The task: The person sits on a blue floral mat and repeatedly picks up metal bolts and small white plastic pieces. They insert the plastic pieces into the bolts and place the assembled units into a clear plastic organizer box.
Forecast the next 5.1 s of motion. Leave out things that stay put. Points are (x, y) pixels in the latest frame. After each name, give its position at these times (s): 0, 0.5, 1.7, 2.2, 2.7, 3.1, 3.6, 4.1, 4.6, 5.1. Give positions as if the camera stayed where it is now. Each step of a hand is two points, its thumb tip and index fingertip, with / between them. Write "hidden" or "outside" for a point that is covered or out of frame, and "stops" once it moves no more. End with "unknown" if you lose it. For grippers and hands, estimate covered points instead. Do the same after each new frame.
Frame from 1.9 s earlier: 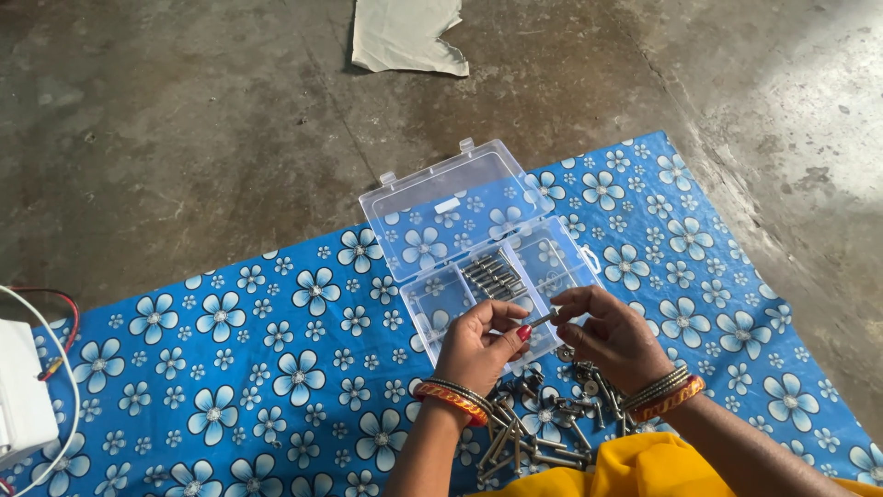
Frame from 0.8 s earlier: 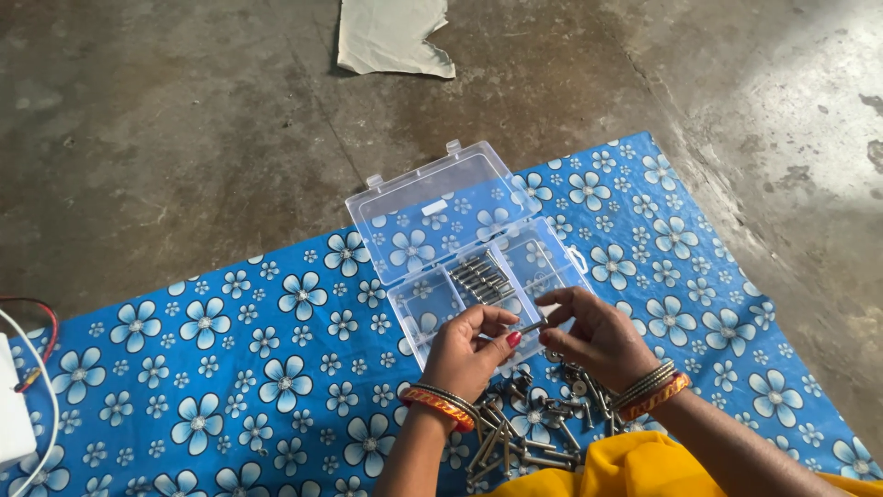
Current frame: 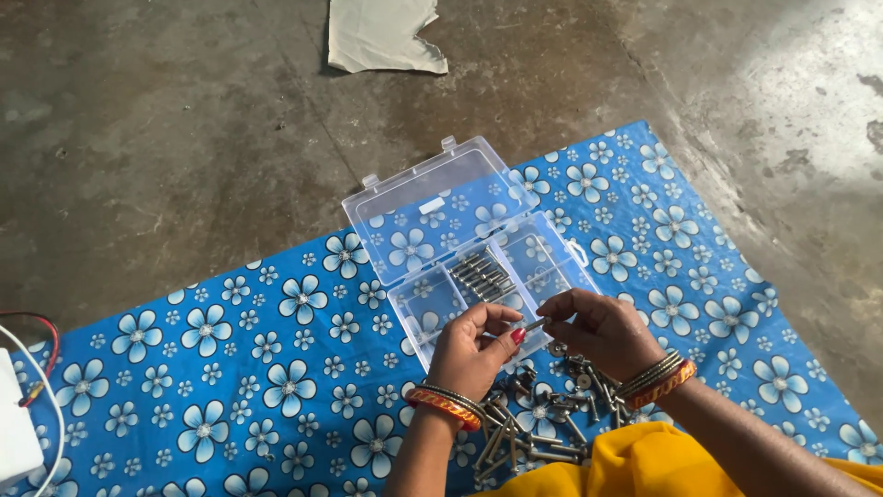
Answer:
right hand: (551, 326)/(543, 312) (544, 329)/(539, 314) (542, 341)/(537, 324) stops

